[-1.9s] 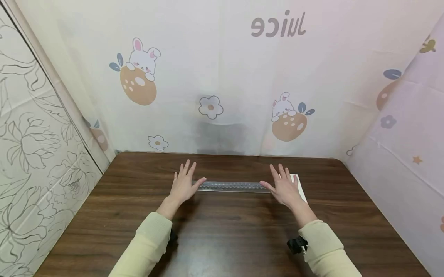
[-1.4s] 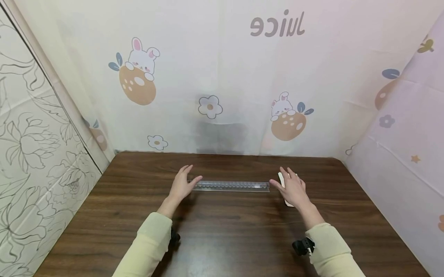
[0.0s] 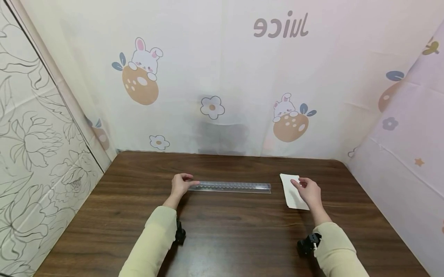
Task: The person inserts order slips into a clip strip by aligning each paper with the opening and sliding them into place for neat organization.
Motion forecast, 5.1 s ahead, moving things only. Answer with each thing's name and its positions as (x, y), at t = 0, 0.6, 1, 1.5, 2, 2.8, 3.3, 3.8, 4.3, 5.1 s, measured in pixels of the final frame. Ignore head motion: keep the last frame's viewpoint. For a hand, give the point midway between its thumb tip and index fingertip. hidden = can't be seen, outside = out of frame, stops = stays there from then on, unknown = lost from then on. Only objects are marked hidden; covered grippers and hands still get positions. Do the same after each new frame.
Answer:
right hand: (304, 180) (309, 183) (310, 186) (307, 188) (307, 190) (308, 190) (309, 190) (313, 189) (311, 188) (303, 188)

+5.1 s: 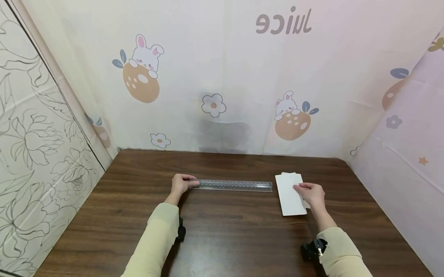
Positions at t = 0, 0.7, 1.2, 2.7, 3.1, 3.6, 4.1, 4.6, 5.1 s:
white paper order slip: (290, 195) (284, 200) (280, 204) (272, 203) (270, 202) (268, 202) (265, 201) stops
right hand: (305, 187) (298, 193) (292, 198) (284, 199) (282, 199) (280, 199) (278, 198) stops

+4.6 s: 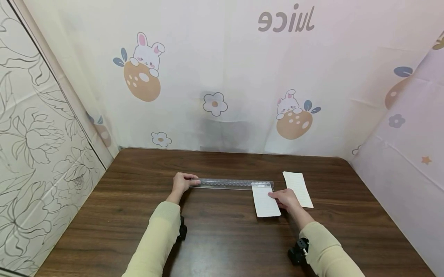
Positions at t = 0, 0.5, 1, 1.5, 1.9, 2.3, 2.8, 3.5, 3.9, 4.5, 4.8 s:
white paper order slip: (265, 199) (264, 199) (262, 199) (258, 199) (256, 199) (253, 199) (251, 198) (247, 198) (245, 199) (241, 198) (240, 199)
right hand: (278, 197) (277, 197) (274, 197) (271, 197) (268, 196) (265, 196) (263, 196) (259, 196) (257, 197) (254, 196) (252, 196)

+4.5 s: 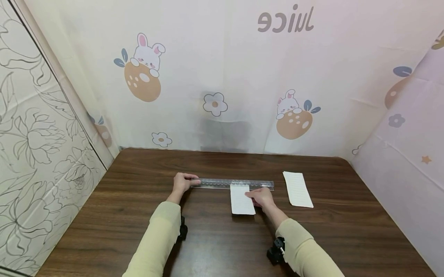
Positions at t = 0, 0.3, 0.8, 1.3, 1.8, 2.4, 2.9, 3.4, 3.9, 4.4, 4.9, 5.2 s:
white paper order slip: (241, 198) (240, 199) (237, 198) (234, 198) (231, 199) (227, 199) (225, 198) (221, 197) (218, 197) (215, 198) (212, 197) (210, 197)
right hand: (254, 196) (252, 196) (249, 195) (246, 196) (243, 196) (239, 195) (237, 195) (233, 195) (230, 195) (227, 195) (225, 194) (223, 194)

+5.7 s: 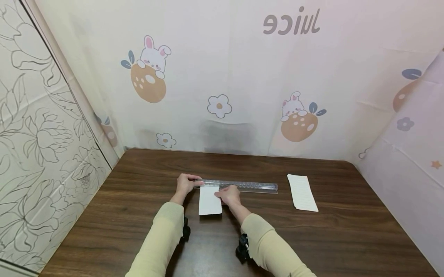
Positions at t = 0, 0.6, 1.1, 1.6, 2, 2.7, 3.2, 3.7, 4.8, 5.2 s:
right hand: (223, 195) (219, 195) (218, 195) (218, 194) (218, 195) (231, 190) (253, 184) (276, 179) (311, 181) (312, 184)

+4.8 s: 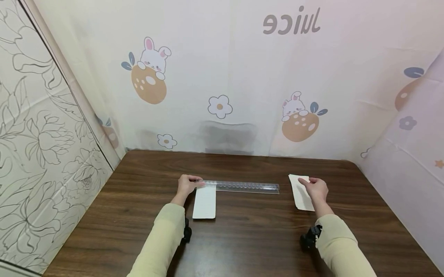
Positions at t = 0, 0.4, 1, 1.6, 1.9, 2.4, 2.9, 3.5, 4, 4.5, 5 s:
white paper order slip: (303, 192) (303, 192) (302, 192) (303, 192) (303, 193) (303, 192) (303, 192) (302, 191) (301, 193) (296, 195) (289, 199)
right hand: (313, 181) (313, 184) (313, 187) (314, 189) (316, 188) (316, 188) (317, 187) (315, 184) (315, 184) (312, 185) (304, 189)

